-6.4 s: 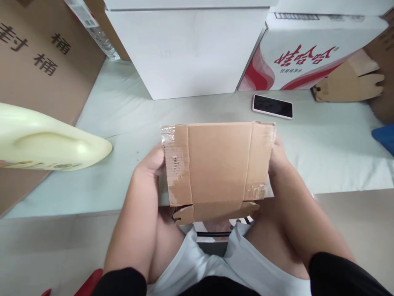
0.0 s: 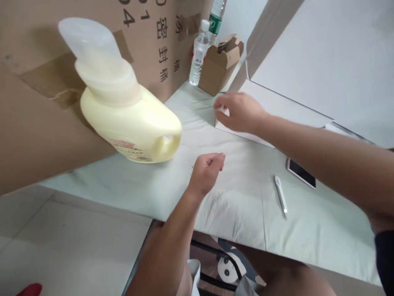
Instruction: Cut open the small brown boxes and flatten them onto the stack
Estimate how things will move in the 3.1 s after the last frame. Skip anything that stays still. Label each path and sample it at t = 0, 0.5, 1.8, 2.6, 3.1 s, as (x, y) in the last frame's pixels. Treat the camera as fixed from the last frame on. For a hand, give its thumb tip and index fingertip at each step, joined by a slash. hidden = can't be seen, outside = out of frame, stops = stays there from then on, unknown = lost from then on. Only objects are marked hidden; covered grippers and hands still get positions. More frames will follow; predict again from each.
small brown cardboard box: (219, 67) (212, 67) (285, 197) (287, 190) (287, 194)
left hand: (225, 154)/(217, 171) (218, 146)/(204, 162) (250, 160)/(250, 162) (259, 176)/(261, 154) (272, 168)/(255, 148)
right hand: (218, 113)/(213, 111) (211, 62)/(215, 72) (324, 240)/(332, 258) (303, 211)/(304, 197) (304, 219)/(308, 196)

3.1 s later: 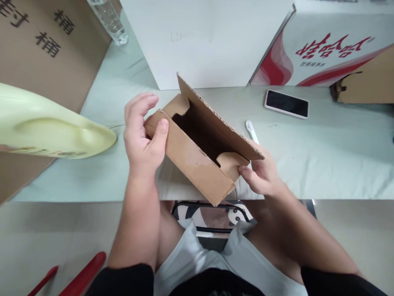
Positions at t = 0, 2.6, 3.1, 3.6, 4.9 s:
small brown cardboard box: (202, 146) (213, 148) (212, 149) (210, 150) (237, 168)
white utility knife: (253, 134) (253, 134) (253, 134) (253, 134) (269, 156)
left hand: (171, 120)/(157, 101) (190, 132)/(198, 115) (188, 133)/(198, 117) (186, 133)/(196, 118) (211, 149)/(218, 134)

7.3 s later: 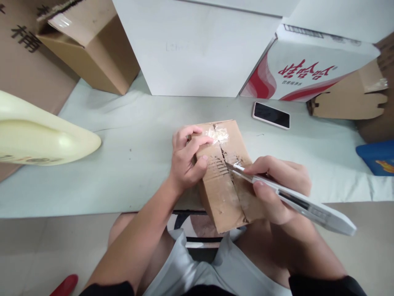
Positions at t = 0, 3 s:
white utility knife: (295, 200) (322, 231)
right hand: (251, 179)/(248, 183) (265, 201)/(269, 219)

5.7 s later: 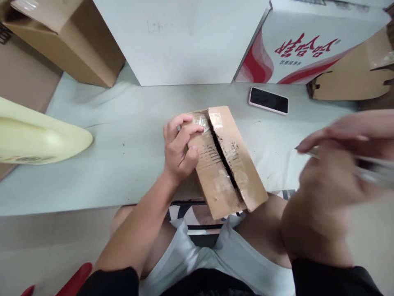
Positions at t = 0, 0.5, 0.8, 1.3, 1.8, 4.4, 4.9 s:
small brown cardboard box: (225, 162) (218, 162) (189, 136) (199, 135) (202, 129) (197, 151) (197, 130)
left hand: (197, 148)/(202, 130) (181, 143)/(189, 126) unknown

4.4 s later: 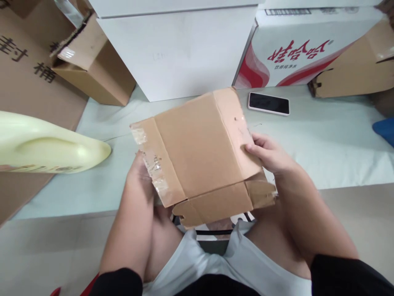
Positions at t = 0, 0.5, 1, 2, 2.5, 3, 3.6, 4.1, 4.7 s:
small brown cardboard box: (202, 156) (200, 136) (192, 125) (346, 69) stops
small brown cardboard box: (95, 62) (95, 62) (95, 62) (95, 62) (95, 62) (95, 62) (101, 72) (153, 156) (194, 142)
right hand: (245, 143)/(237, 144) (271, 126)/(256, 133) (245, 137)/(255, 145) outside (264, 108)/(262, 106) (94, 99)/(86, 96) (108, 97)/(111, 103) (163, 191)/(185, 199) (226, 156)/(221, 160)

